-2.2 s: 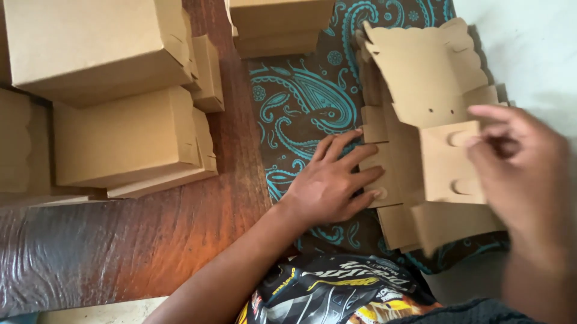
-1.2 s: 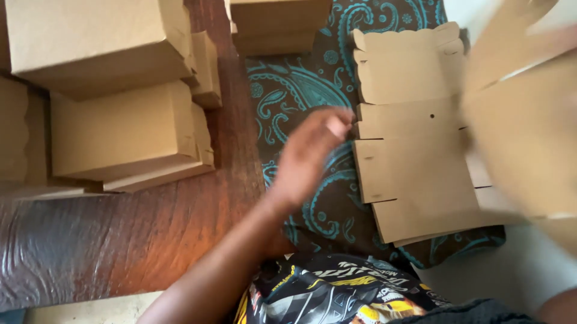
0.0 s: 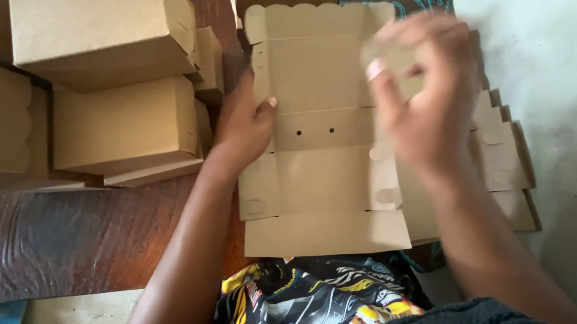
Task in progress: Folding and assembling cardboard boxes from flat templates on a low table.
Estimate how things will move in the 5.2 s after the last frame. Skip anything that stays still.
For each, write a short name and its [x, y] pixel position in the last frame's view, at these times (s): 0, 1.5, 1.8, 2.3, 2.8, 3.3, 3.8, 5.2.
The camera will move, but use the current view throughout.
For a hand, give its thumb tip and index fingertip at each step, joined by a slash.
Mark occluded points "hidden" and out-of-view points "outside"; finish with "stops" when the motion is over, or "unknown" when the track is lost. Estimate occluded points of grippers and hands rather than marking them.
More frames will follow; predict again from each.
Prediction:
brown cardboard box template with two holes: [317, 135] [364, 148] [359, 147] [364, 146] [357, 133] [348, 127] [355, 151] [393, 143]
left hand: [267, 106]/[261, 64] [318, 145]/[355, 53] [309, 68]/[331, 71] [309, 120]/[308, 141] [300, 125]/[315, 140] [300, 121]/[314, 130] [290, 128]/[309, 158] [313, 196]/[326, 195]
right hand: [382, 60]/[393, 43] [470, 64]/[449, 59] [475, 74]/[444, 71] [467, 105]/[433, 128] [434, 133]/[442, 150] [418, 111]/[403, 126] [420, 130]/[422, 155] [472, 98]/[459, 136]

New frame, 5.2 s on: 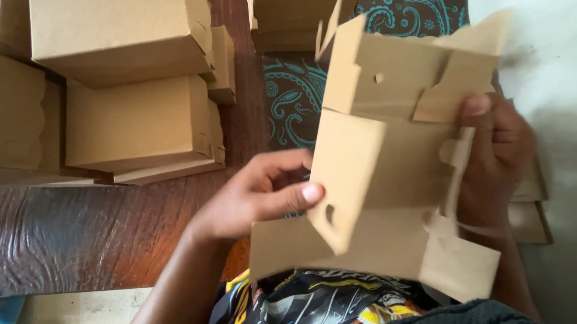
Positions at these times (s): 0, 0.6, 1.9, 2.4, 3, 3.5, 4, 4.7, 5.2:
brown cardboard box template with two holes: [397, 144] [343, 164] [331, 145] [330, 147] [326, 141] [324, 137] [320, 137] [322, 154] [318, 148]
left hand: [316, 196]/[329, 195] [293, 194]/[304, 197] [287, 236]/[295, 226] [287, 243]/[304, 238] [283, 239]/[297, 229] [285, 237]/[295, 220] [295, 207]/[300, 187] [286, 212]/[292, 203] [294, 196]/[294, 188]
right hand: [476, 100]/[462, 139] [386, 172]/[381, 150] [398, 228]/[395, 203] [383, 235]/[375, 223] [366, 245]/[349, 221] [358, 238]/[342, 223] [349, 208]/[343, 185] [344, 220]/[349, 205] [355, 202]/[362, 190]

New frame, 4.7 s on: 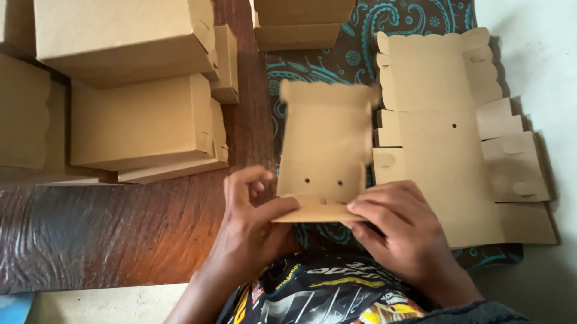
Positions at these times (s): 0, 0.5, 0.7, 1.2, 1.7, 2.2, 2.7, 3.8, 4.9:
left hand: [288, 216]/[294, 206] [296, 200]/[296, 191] [293, 184]/[284, 186] [296, 169]/[284, 171] [289, 159]/[283, 135] [288, 161]/[289, 137] [299, 160]/[276, 99] [314, 151]/[302, 113] [315, 161]/[308, 123]
right hand: [347, 224]/[352, 209] [357, 205]/[365, 193] [357, 189]/[363, 163] [354, 174]/[363, 155] [355, 166]/[358, 145] [348, 168]/[355, 144] [344, 174]/[351, 138] [350, 112]/[344, 94] [355, 128]/[343, 119]

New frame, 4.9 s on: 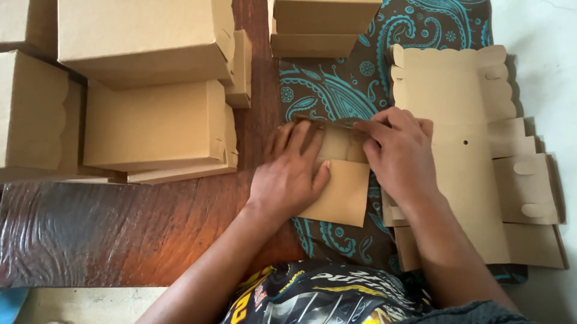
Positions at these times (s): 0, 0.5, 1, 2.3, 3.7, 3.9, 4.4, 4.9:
left hand: [326, 167]/[321, 130] [329, 168]/[315, 133] [343, 187]/[328, 156] [314, 205]/[325, 189] [343, 184]/[337, 145] [329, 191]/[323, 170] [352, 246]/[364, 201] [356, 265]/[346, 246]
right hand: [368, 137]/[356, 128] [350, 184]/[363, 139] [354, 144]/[353, 132] [336, 195]/[331, 181] [410, 145]/[414, 118] [454, 138]/[468, 106] [482, 140]/[514, 106] [472, 142]/[475, 121]

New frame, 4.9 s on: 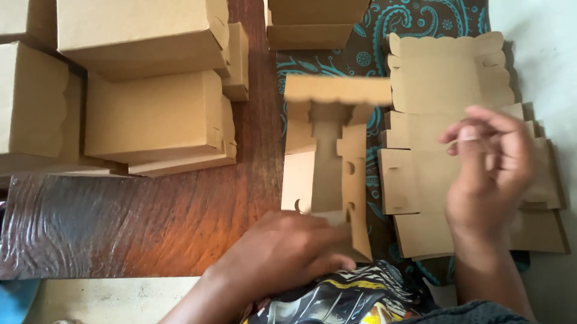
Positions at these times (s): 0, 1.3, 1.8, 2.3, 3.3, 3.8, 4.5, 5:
brown cardboard box template with two holes: [326, 157] [320, 142] [320, 172] [314, 156] [319, 156] [318, 156] [324, 156] [325, 154]
left hand: [351, 261]/[343, 243] [329, 206]/[346, 197] [341, 137]/[354, 101] [350, 90]/[354, 82] [346, 69]/[339, 66] [362, 74]/[347, 76] [367, 77]/[367, 74] [372, 71]/[370, 75]
right hand: [467, 135]/[470, 113] [350, 266]/[327, 205] [353, 273]/[334, 225] [373, 128]/[386, 108] [374, 90]/[369, 81] [372, 82]/[365, 67] [382, 74]/[387, 64] [384, 71]/[390, 61]

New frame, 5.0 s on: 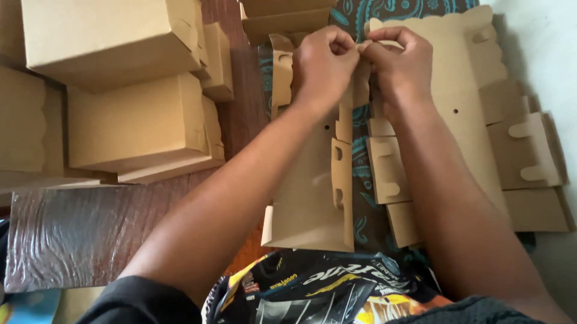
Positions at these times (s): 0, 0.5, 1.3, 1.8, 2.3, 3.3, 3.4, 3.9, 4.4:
brown cardboard box template with two holes: [314, 144] [314, 144] [336, 126] [324, 132] [307, 164] [320, 149] [319, 149] [316, 149] [323, 145]
left hand: [353, 52]/[351, 57] [356, 53]/[351, 57] [308, 77]/[324, 9] [272, 57]/[274, 35] [299, 81]/[304, 71] [309, 76]/[317, 69] [310, 76]/[319, 69] [296, 77]/[306, 70] [314, 82]/[320, 76]
right hand: [365, 51]/[370, 39] [364, 47]/[370, 41] [406, 36]/[393, 21] [426, 57]/[432, 18] [310, 54]/[319, 59] [329, 75]/[344, 69] [329, 74]/[347, 73] [321, 77]/[333, 68] [343, 87]/[345, 68]

